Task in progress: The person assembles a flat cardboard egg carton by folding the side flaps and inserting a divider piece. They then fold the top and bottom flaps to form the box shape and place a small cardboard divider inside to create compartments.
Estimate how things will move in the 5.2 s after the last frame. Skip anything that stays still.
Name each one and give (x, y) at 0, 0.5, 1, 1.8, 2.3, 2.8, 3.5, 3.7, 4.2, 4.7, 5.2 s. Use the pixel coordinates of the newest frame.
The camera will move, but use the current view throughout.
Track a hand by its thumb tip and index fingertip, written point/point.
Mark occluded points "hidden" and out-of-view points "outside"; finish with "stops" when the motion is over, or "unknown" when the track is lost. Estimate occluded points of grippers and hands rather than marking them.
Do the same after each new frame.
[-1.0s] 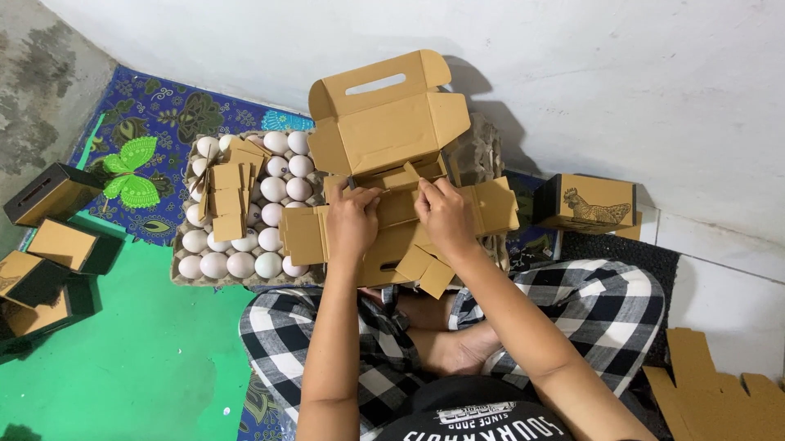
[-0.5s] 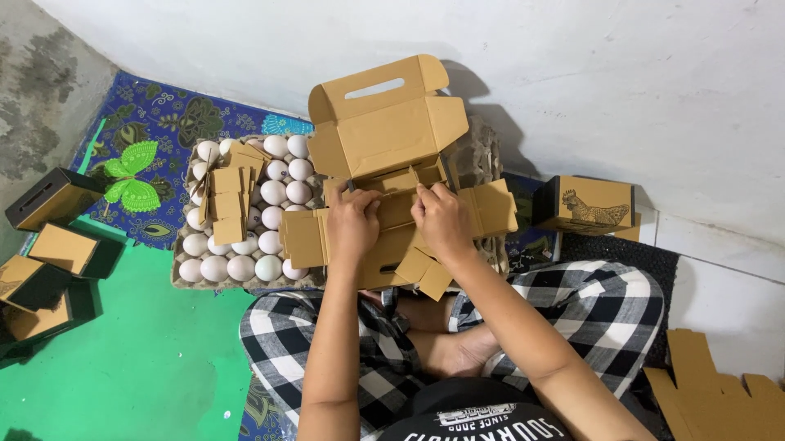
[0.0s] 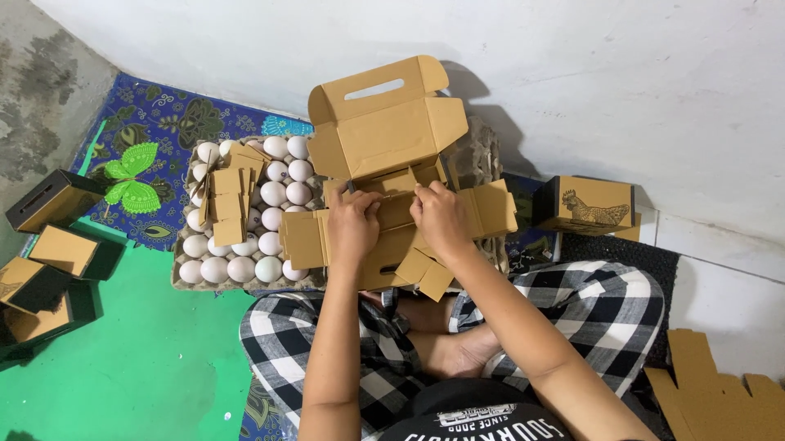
short cardboard divider: (426, 273) (426, 273) (426, 273) (426, 273) (425, 272) (409, 188) (389, 189) (388, 189) (388, 191) stops
left hand: (376, 206)/(382, 202) (376, 202)/(381, 194) (370, 207)/(364, 204) stops
right hand: (420, 199)/(417, 188) (419, 196)/(414, 190) (419, 195)/(415, 192) (427, 242)/(432, 232) (437, 282)/(438, 264) (420, 203)/(423, 173) (400, 208)/(392, 191) (399, 208)/(391, 193) (398, 211)/(390, 196) (397, 213)/(391, 198) (391, 212)/(392, 198)

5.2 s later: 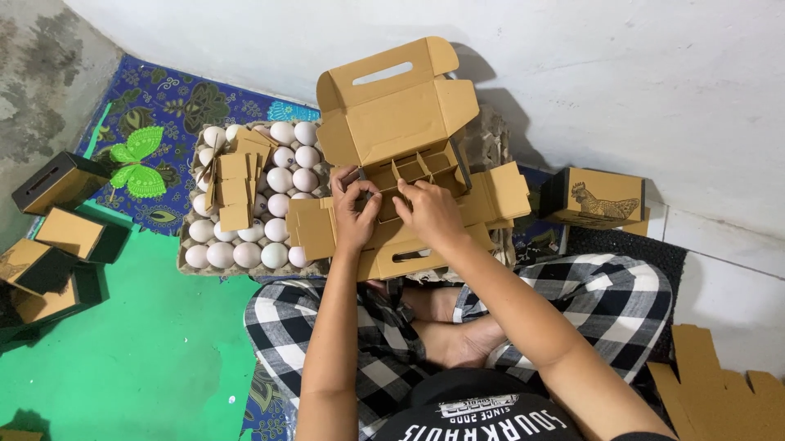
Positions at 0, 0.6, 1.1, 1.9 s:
left hand: (383, 196)/(377, 194) (382, 195)/(375, 190) (376, 192)/(346, 170) (325, 164)/(318, 156)
right hand: (399, 198)/(400, 184) (397, 193)/(399, 186) (452, 148)/(466, 132) (463, 102)/(461, 103)

